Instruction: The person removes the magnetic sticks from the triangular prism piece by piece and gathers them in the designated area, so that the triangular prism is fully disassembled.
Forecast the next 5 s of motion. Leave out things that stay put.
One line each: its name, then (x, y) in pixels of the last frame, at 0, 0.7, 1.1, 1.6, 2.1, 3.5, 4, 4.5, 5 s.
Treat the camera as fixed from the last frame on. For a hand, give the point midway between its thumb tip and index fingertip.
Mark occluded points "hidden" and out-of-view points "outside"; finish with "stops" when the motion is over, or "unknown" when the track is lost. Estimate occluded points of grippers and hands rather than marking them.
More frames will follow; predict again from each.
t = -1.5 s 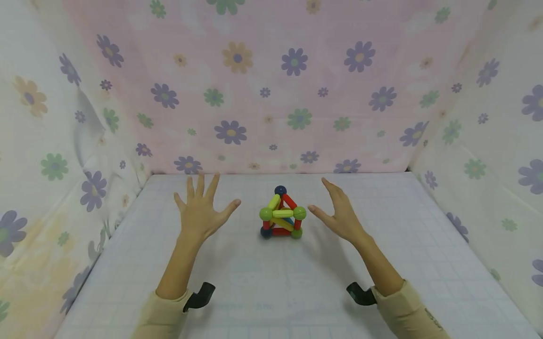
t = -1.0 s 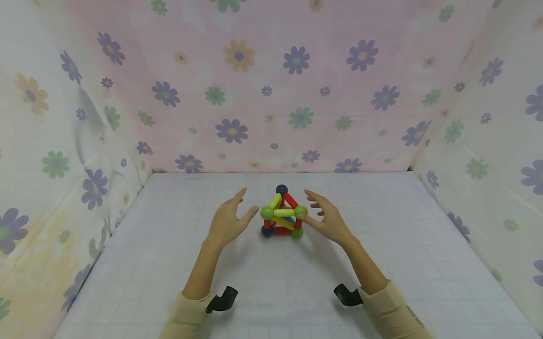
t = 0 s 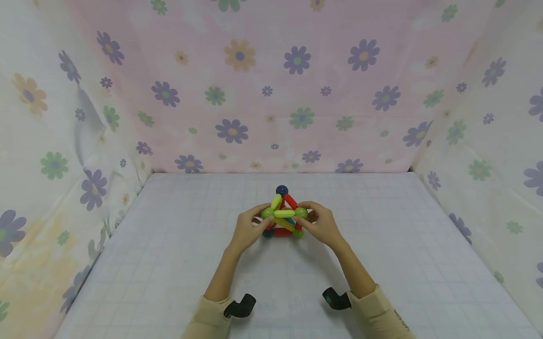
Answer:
left hand: (277, 213) (277, 212) (277, 213) (277, 212) (277, 213) (291, 214) stops

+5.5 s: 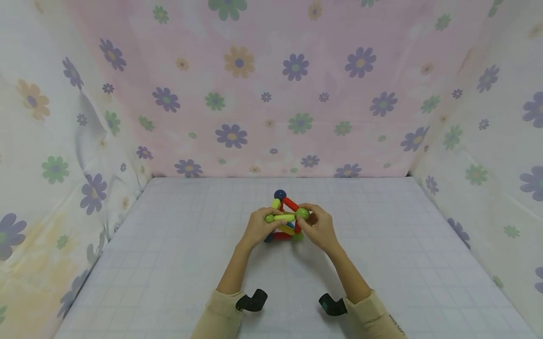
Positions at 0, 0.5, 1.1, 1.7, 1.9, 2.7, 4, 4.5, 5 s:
green magnetic ball: (302, 215) (307, 214) (304, 216) (313, 204) (312, 200) (303, 195) stops
left hand: (290, 220) (290, 220) (290, 219) (280, 216) (276, 217) stops
right hand: (305, 213) (308, 213) (306, 216) (316, 204) (316, 200) (308, 194) (315, 197) (310, 201) (303, 213)

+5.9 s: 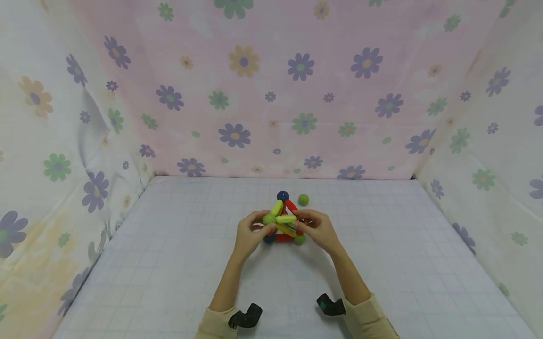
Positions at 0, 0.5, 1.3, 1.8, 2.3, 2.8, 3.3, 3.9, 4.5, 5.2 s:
lime-yellow magnetic stick: (286, 219) (287, 220) (287, 221) (288, 219) (301, 210) (322, 204) (333, 202) (331, 199) stops
right hand: (299, 220) (297, 221) (295, 222) (296, 221) (309, 213) (329, 206) (340, 204) (340, 200) (340, 200) (328, 200)

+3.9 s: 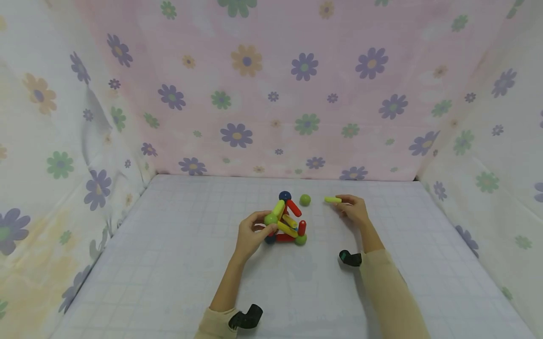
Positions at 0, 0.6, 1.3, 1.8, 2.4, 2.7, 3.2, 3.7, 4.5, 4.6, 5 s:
magnetic stick-and-ball prism: (285, 222) (285, 222) (285, 221) (285, 222) (284, 225) (283, 229) (282, 237) stops
red magnetic stick: (294, 208) (294, 208) (294, 208) (294, 208) (293, 208) (290, 210) (287, 214) (287, 212) (325, 201) (330, 202) (337, 204)
right hand: (342, 201) (342, 201) (330, 201) (302, 209) (297, 211) (295, 213) (291, 215) (293, 214) (333, 204) (337, 205) (346, 206)

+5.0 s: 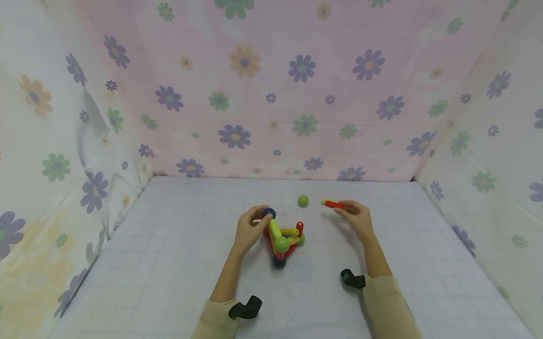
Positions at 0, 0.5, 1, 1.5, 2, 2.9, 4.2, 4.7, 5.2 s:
left hand: (275, 212) (275, 213) (275, 212) (275, 213) (275, 213) (276, 212) (284, 237) (278, 230) (273, 225)
right hand: (343, 207) (343, 209) (342, 209) (343, 208) (343, 206) (319, 215) (298, 234) (304, 230) (311, 233)

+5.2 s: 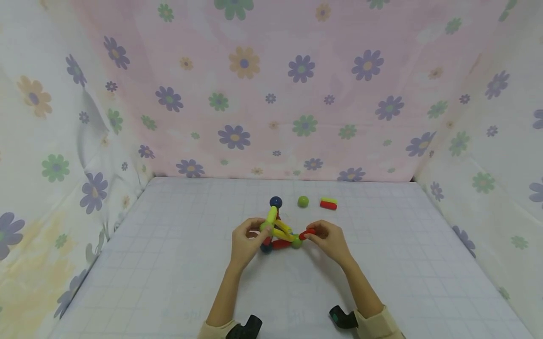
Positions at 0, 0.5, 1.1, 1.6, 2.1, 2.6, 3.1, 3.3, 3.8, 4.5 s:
magnetic stick-and-ball prism: (278, 229) (277, 227) (275, 223) (271, 222) (264, 216) stops
red magnetic stick: (307, 234) (307, 234) (307, 236) (303, 239) (290, 240) (288, 239) (289, 239) (292, 236) (321, 217) (330, 213)
left hand: (272, 226) (271, 225) (271, 233) (264, 236) (270, 236) (274, 235) stops
right hand: (311, 233) (312, 234) (313, 237) (309, 241) (297, 242) (294, 241) (294, 240) (298, 237) (327, 218) (338, 214)

